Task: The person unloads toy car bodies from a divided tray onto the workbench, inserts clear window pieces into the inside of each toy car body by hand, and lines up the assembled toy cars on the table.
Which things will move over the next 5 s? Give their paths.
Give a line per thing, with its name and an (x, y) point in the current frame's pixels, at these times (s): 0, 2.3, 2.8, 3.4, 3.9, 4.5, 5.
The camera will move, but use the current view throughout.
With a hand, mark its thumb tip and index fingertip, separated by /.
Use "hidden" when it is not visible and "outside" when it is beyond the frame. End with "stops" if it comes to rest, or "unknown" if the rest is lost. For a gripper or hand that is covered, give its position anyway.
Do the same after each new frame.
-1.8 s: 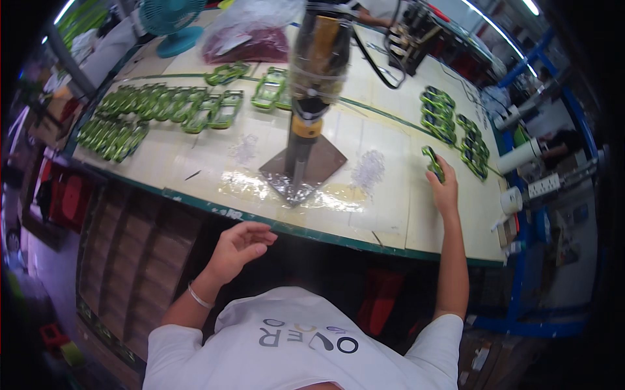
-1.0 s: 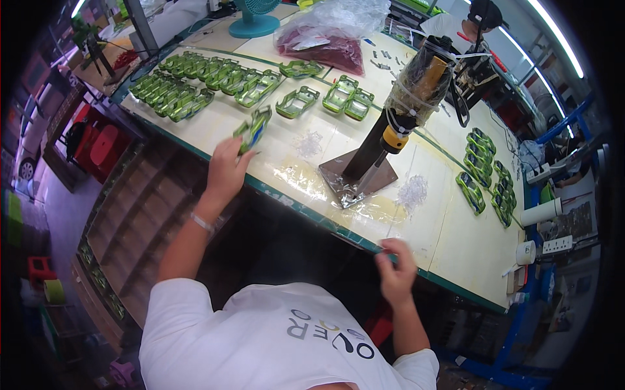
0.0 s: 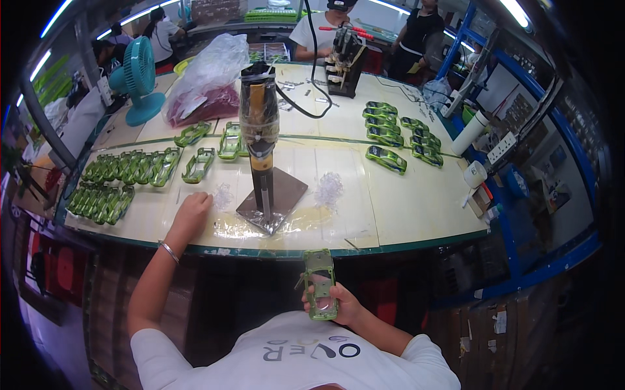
green toy car body: (320, 284) (308, 288) (269, 286) (275, 287) (279, 287) (273, 298) (272, 292)
left hand: (202, 207)/(207, 201) (206, 272)/(207, 263) (256, 298)/(251, 280) (271, 292)/(267, 278) (273, 286)/(268, 269) (242, 279)/(258, 281) (239, 276)/(255, 279)
right hand: (334, 289)/(306, 281) (317, 305)/(296, 275) (291, 295)/(290, 255) (293, 289)/(298, 258) (296, 292)/(300, 258) (347, 213)/(347, 204) (337, 175)/(340, 175)

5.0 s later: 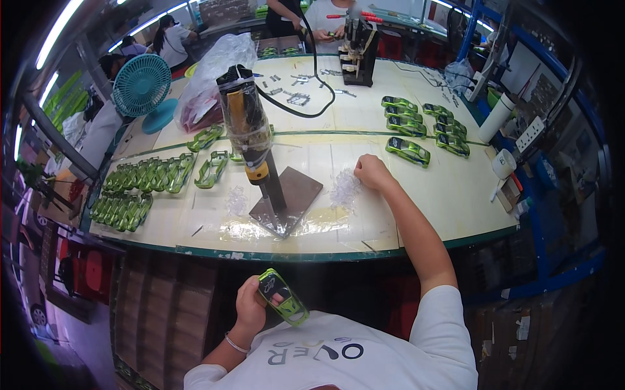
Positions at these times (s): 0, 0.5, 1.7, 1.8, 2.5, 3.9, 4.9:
green toy car body: (282, 297) (279, 295) (308, 294) (308, 295) (310, 300) (297, 275) (288, 257)
left hand: (254, 279)/(269, 282) (250, 276)/(266, 278) (299, 274)/(311, 275) (300, 276)/(312, 276) (309, 290)/(315, 287) (300, 293)/(290, 246) (282, 265)/(284, 224)
right hand: (358, 171)/(362, 170) (392, 183)/(389, 181) (338, 269)/(338, 267) (337, 271)/(337, 270) (332, 287)/(333, 279) (315, 249)/(287, 258) (317, 226)/(280, 234)

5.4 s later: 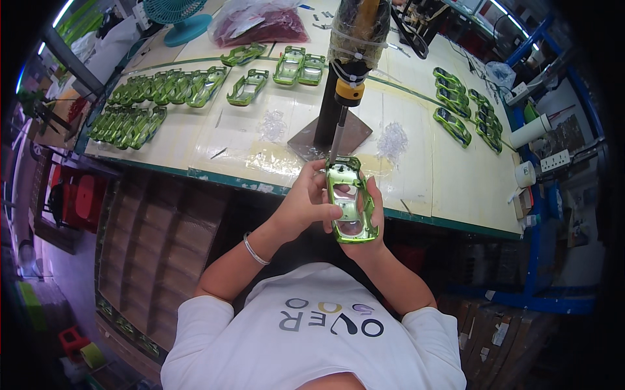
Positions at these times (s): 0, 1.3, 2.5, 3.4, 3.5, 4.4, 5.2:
green toy car body: (350, 200) (358, 192) (447, 174) (466, 169) stops
green toy car body: (207, 87) (207, 87) (207, 87) (225, 81) (221, 81) (191, 126) (192, 131)
left hand: (340, 212)/(330, 163) (332, 260)/(314, 169) (278, 178)/(276, 163) (230, 90)/(222, 84) (222, 95)/(213, 89) (195, 133)/(189, 129) (193, 143)/(187, 139)
right hand: (374, 177)/(339, 174) (363, 164)/(331, 171) (447, 170)/(447, 155) (458, 381)/(467, 376) outside/(444, 389) outside outside

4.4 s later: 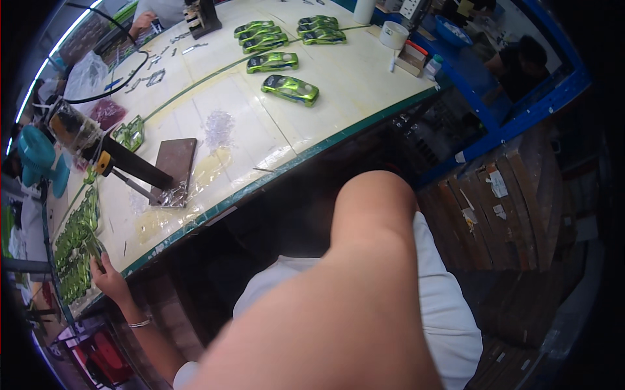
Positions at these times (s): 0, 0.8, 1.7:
green toy car body: (96, 253) (98, 256) (109, 266)
left hand: (102, 254)/(99, 254) (105, 262)/(103, 262) (114, 275)/(115, 271)

